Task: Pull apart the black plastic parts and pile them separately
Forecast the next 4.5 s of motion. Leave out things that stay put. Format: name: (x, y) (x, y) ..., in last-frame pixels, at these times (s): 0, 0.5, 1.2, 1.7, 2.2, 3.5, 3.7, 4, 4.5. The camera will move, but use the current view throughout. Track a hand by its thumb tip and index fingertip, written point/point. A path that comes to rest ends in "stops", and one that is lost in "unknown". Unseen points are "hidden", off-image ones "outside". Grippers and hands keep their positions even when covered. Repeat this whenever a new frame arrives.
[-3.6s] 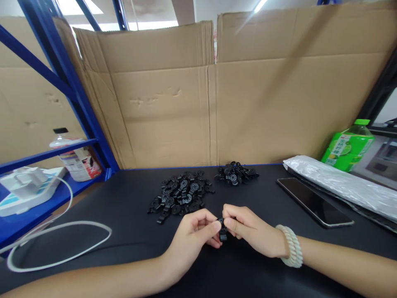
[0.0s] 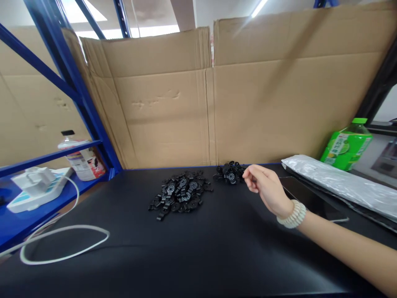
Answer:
black plastic clip with round disc: hidden hidden (244, 175) (221, 213) (221, 214) hidden hidden hidden hidden
right hand: (248, 168)/(246, 180) (244, 173)/(241, 172) (243, 173)/(239, 171) (223, 212)/(227, 210) (220, 221)/(223, 212) (221, 205)/(224, 226) (217, 219)/(217, 233) unknown

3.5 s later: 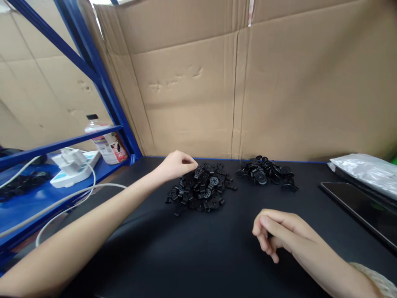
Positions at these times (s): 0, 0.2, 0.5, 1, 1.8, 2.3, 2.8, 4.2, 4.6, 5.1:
black plastic clip with round disc: hidden hidden hidden hidden (270, 223) (272, 241) (263, 235) hidden hidden hidden
left hand: (197, 163)/(197, 165) (208, 175)/(211, 170) (255, 270)/(276, 268) (257, 269)/(267, 266) (256, 240)/(261, 212) (272, 261)/(274, 228) (267, 235)/(263, 229) (232, 211)/(242, 211) (252, 253)/(268, 255) (252, 254)/(269, 257)
right hand: (255, 213)/(257, 239) (253, 235)/(249, 250) unknown

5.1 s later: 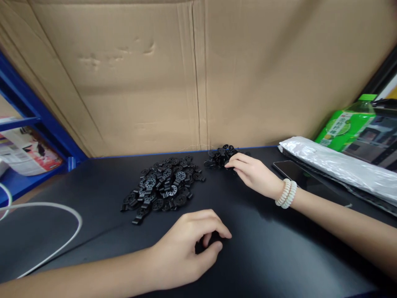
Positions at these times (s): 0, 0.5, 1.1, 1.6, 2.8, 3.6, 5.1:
black plastic clip with round disc: hidden (222, 190) (216, 217) (216, 224) hidden hidden hidden
black plastic clip with round disc: hidden hidden (231, 173) (231, 173) (231, 173) (218, 203) (192, 171)
left hand: (217, 246)/(233, 244) (219, 222)/(218, 196) (213, 213)/(212, 209) (216, 216)/(206, 218) (209, 221)/(221, 217) (226, 217)/(221, 208) (191, 170)/(194, 169)
right hand: (237, 168)/(225, 169) (226, 194)/(225, 179) (214, 214)/(220, 221) (214, 219)/(223, 228) (231, 185)/(229, 189) (225, 201)/(227, 207) (219, 205)/(223, 221)

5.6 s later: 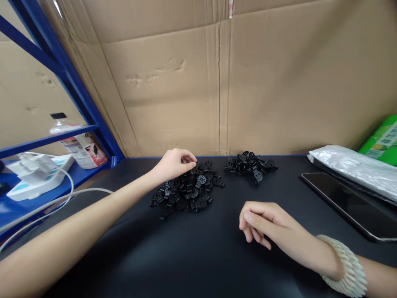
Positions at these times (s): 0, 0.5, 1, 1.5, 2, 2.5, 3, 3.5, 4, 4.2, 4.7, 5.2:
black plastic clip with round disc: (258, 175) (260, 176) (259, 177) (258, 177) (254, 185) (253, 200) (241, 226) (241, 228) (242, 228) (241, 228) (240, 227) (179, 167)
left hand: (196, 163)/(197, 164) (237, 241)/(249, 238) (235, 236)/(249, 237) (235, 232)/(247, 231) (242, 222)/(247, 218) (243, 217)/(244, 218) (239, 214)/(234, 234) (238, 215)/(235, 239) (239, 215)/(237, 237) (239, 216)/(237, 239) (239, 216)/(240, 231) (180, 162)/(182, 167)
right hand: (241, 212)/(244, 233) (263, 179)/(264, 179) (261, 181)/(263, 185) (268, 169)/(269, 174) (262, 180)/(263, 185) (256, 190)/(256, 195) (240, 214)/(245, 219) (241, 220)/(251, 233) (242, 220)/(253, 234) (242, 220)/(254, 235) (240, 220)/(253, 233) (240, 214)/(246, 229)

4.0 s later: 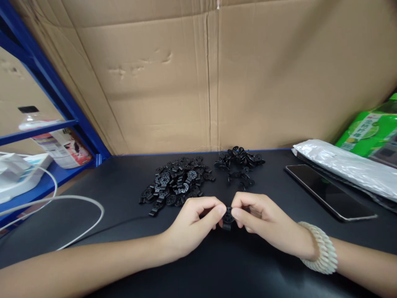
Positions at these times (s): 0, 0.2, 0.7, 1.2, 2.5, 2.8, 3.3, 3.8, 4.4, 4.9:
black plastic clip with round disc: (228, 218) (227, 218) (226, 217) (167, 163) hidden hidden hidden hidden hidden hidden
black plastic clip with round disc: (247, 180) (247, 180) (247, 180) (247, 180) (247, 178) (238, 212) (234, 221) (232, 220) (191, 167) hidden
left hand: (227, 207)/(225, 227) (227, 207)/(224, 229) (227, 207)/(227, 222) (169, 158)/(171, 163) (223, 227)/(235, 223) (234, 236)/(229, 208) (233, 221)/(226, 212) (235, 217)/(221, 211) (193, 171)/(197, 169) (202, 180)/(210, 178)
right hand: (229, 211)/(240, 223) (230, 211)/(240, 224) (227, 211)/(239, 222) (227, 205)/(233, 219) (251, 182)/(254, 185) (238, 204)/(233, 207) (231, 208)/(231, 215) (230, 210)/(241, 226) (233, 200)/(238, 222) (244, 179)/(250, 200)

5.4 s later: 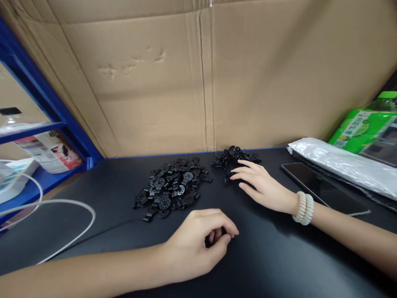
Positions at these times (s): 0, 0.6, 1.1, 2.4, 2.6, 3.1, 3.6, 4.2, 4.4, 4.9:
black plastic clip with round disc: (230, 176) (220, 231) (221, 239) (227, 209) (227, 218) (231, 226) (232, 228) (177, 189) (166, 181) hidden
left hand: (227, 236)/(239, 240) (221, 214)/(225, 215) (201, 230)/(214, 211) (225, 210)/(227, 203) (230, 214)/(232, 213) (235, 216)/(230, 224) (236, 214)/(230, 223) (177, 185)/(180, 186) (165, 181)/(171, 175) (236, 253)/(255, 250)
right hand: (242, 183)/(232, 181) (235, 213)/(226, 225) (231, 239)/(221, 235) (230, 218)/(227, 208) (225, 214)/(232, 216) (226, 210)/(239, 224) (226, 208)/(240, 227) (228, 207)/(231, 233) (231, 199)/(231, 224) (251, 165)/(247, 166)

